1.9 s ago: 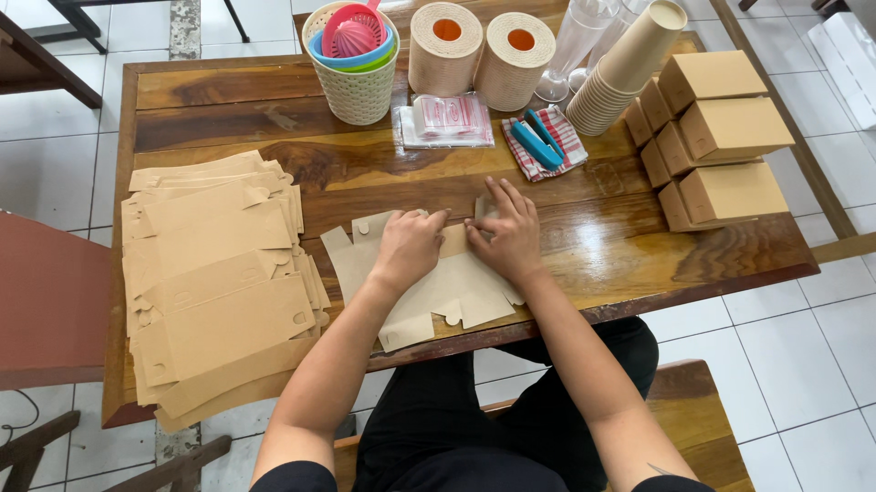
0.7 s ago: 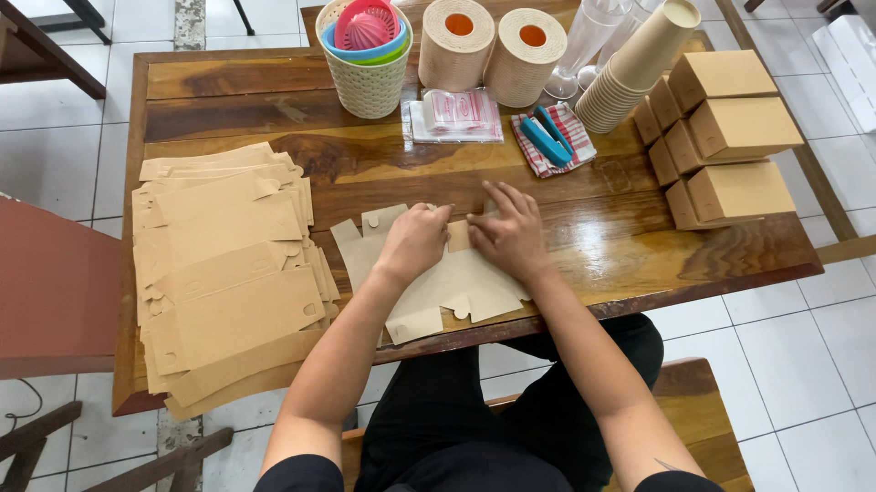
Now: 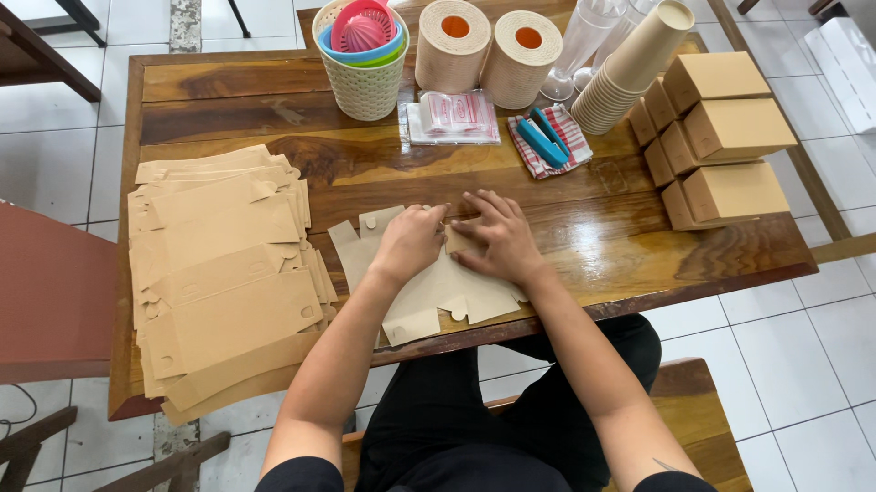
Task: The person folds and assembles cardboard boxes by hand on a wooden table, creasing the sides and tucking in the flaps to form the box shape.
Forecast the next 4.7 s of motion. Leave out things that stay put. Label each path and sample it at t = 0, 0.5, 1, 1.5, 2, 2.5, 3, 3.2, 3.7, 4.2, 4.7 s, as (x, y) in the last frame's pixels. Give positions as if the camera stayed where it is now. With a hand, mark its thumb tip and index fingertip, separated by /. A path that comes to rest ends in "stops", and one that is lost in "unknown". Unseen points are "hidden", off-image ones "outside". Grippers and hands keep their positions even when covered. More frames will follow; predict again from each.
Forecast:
left hand: (444, 239)/(445, 217) (429, 234)/(428, 197) (438, 246)/(426, 208) (436, 245)/(427, 210) (445, 238)/(446, 207) (439, 230)/(441, 201) (441, 235)/(443, 205) (442, 234)/(448, 197) stops
right hand: (454, 253)/(454, 228) (469, 201)/(482, 185) (448, 222)/(453, 201) (446, 253)/(445, 232) (455, 244)/(451, 232) (453, 234)/(450, 228) (456, 231)/(459, 225) stops

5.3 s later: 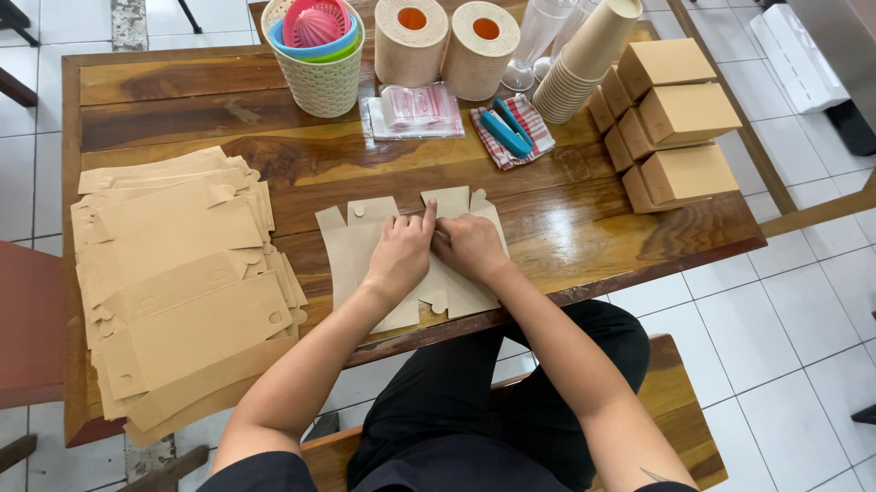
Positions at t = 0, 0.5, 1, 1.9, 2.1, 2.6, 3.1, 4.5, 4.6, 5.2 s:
left hand: (419, 241)/(432, 202) (416, 245)/(430, 203) (402, 243)/(415, 195) (387, 221)/(390, 185) (373, 228)/(367, 185) (355, 236)/(348, 187) (346, 239)/(342, 211) (353, 242)/(362, 203) (357, 245)/(363, 204) (386, 247)/(381, 214)
right hand: (431, 236)/(438, 230) (433, 234)/(431, 216) (428, 234)/(417, 223) (428, 235)/(423, 218) (432, 212)/(436, 212) (421, 211)/(433, 192) (388, 222)/(382, 193) (381, 246)/(379, 236) (381, 248)/(383, 237) (394, 246)/(397, 213)

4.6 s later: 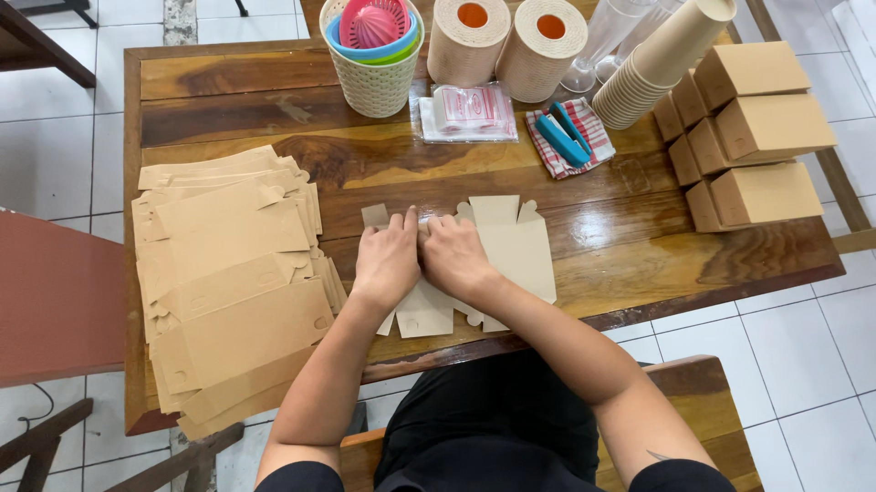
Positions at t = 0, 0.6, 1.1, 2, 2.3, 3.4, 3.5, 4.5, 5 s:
brown cardboard box blank: (461, 267) (460, 266) (460, 266) (461, 267) (459, 261) (478, 268) stops
left hand: (402, 252)/(410, 210) (431, 256)/(428, 221) (435, 261)/(429, 233) (395, 245)/(395, 230) (401, 237)/(397, 231) (416, 252)/(402, 198) (416, 252)/(408, 197) (408, 233)/(416, 189) (409, 237)/(420, 201)
right hand: (426, 256)/(428, 244) (440, 257)/(445, 222) (443, 259)/(443, 225) (440, 256)/(439, 218) (434, 236)/(431, 220) (426, 237)/(427, 213) (428, 243)/(426, 216) (438, 218)/(431, 218) (439, 221)/(436, 218)

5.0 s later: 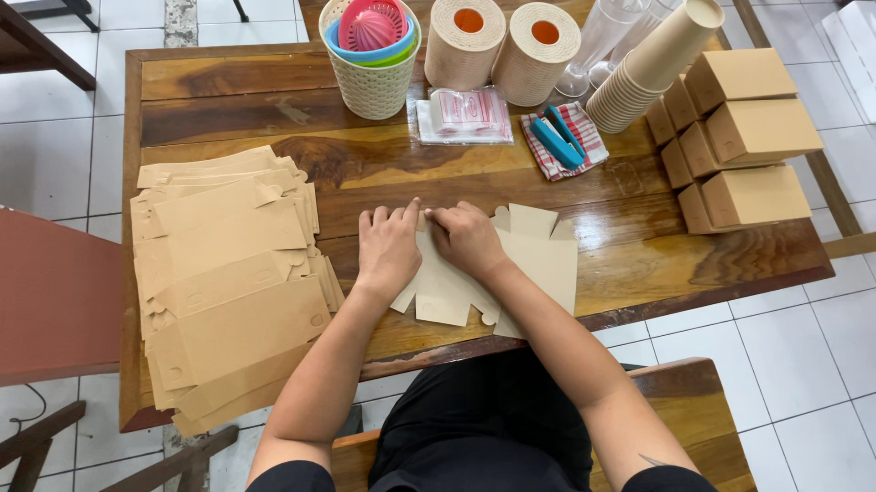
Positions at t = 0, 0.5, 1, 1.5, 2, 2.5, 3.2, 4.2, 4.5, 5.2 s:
left hand: (405, 238)/(416, 202) (414, 245)/(417, 212) (410, 241)/(403, 211) (418, 240)/(403, 212) (425, 241)/(405, 211) (425, 238)/(412, 213) (417, 224)/(424, 198) (414, 205)/(401, 178) (413, 206)/(403, 179) (416, 204)/(394, 168)
right hand: (435, 223)/(432, 219) (433, 231)/(430, 219) (438, 225)/(426, 211) (440, 230)/(419, 215) (438, 226)/(426, 216) (434, 227)/(423, 217) (466, 236)/(454, 200) (440, 230)/(442, 221) (441, 228)/(440, 212) (444, 227)/(441, 208)

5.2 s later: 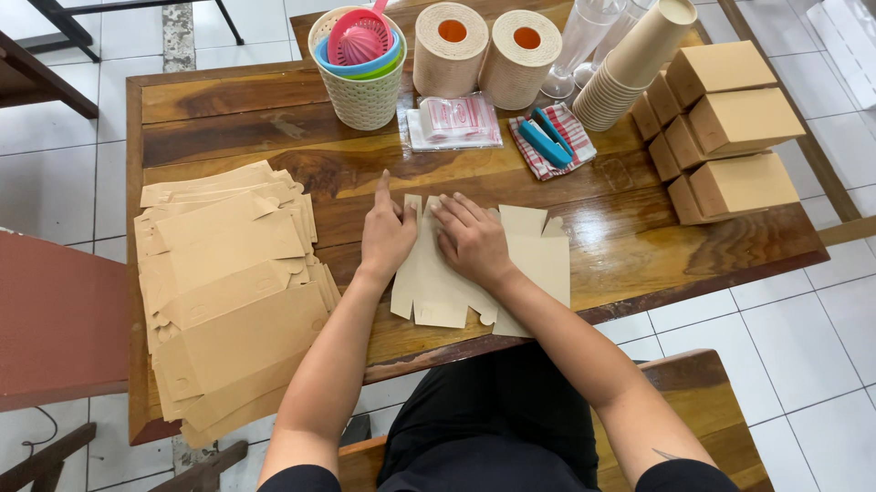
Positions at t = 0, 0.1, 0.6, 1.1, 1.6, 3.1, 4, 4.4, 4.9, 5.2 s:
brown cardboard box blank: (479, 265) (480, 268) (468, 256) (459, 246) (461, 225) (523, 196) (507, 134) (458, 106) (462, 130) (462, 129)
left hand: (410, 208)/(386, 175) (414, 218)/(384, 179) (404, 207)/(379, 176) (392, 192)/(390, 174) (367, 190)/(377, 170) (470, 120)/(489, 80) (500, 135)/(490, 93) (511, 123)/(508, 73) (528, 136)/(501, 90) (525, 131)/(512, 93)
right hand: (438, 230)/(434, 210) (435, 231)/(435, 221) (596, 213)/(587, 218) (527, 262)/(552, 234) (556, 197)/(563, 195) (621, 151)/(593, 114) (526, 137)/(534, 125) (523, 139)/(523, 126) (549, 123)/(544, 124) (543, 120)/(540, 124)

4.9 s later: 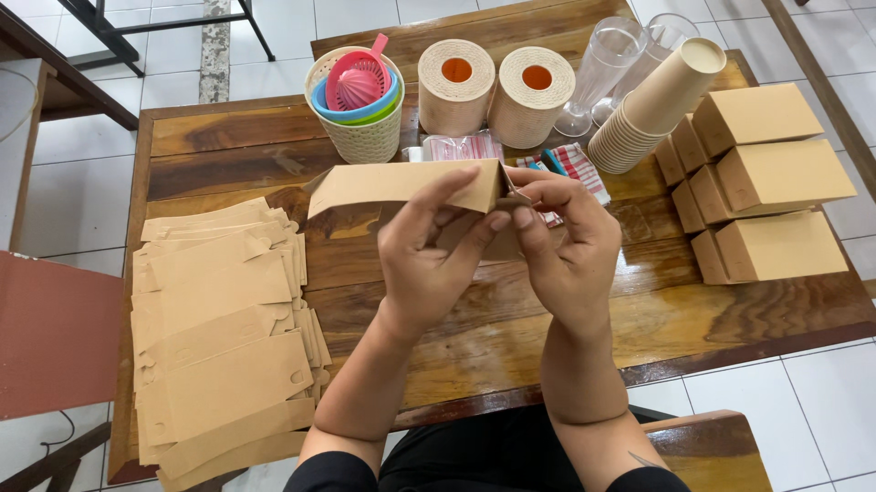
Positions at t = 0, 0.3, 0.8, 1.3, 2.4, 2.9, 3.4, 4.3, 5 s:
brown cardboard box blank: (424, 208) (424, 208) (409, 204) (402, 213) (396, 218) (384, 203) (393, 203) (397, 183) (415, 188)
left hand: (500, 215)/(467, 168) (493, 213)/(477, 174) (501, 214)/(489, 180) (488, 216)/(432, 166) (478, 200)/(439, 169) (473, 212)/(432, 167) (460, 195)/(447, 178) (449, 189)/(449, 195) (363, 174)/(378, 177)
right hand: (519, 207)/(519, 202) (515, 200)/(515, 201) (506, 203)/(506, 203) (505, 201)/(504, 200) (495, 201)/(500, 191) (469, 209)/(486, 173) (483, 198)/(500, 176) (471, 218)/(474, 178) (531, 242)/(570, 205)

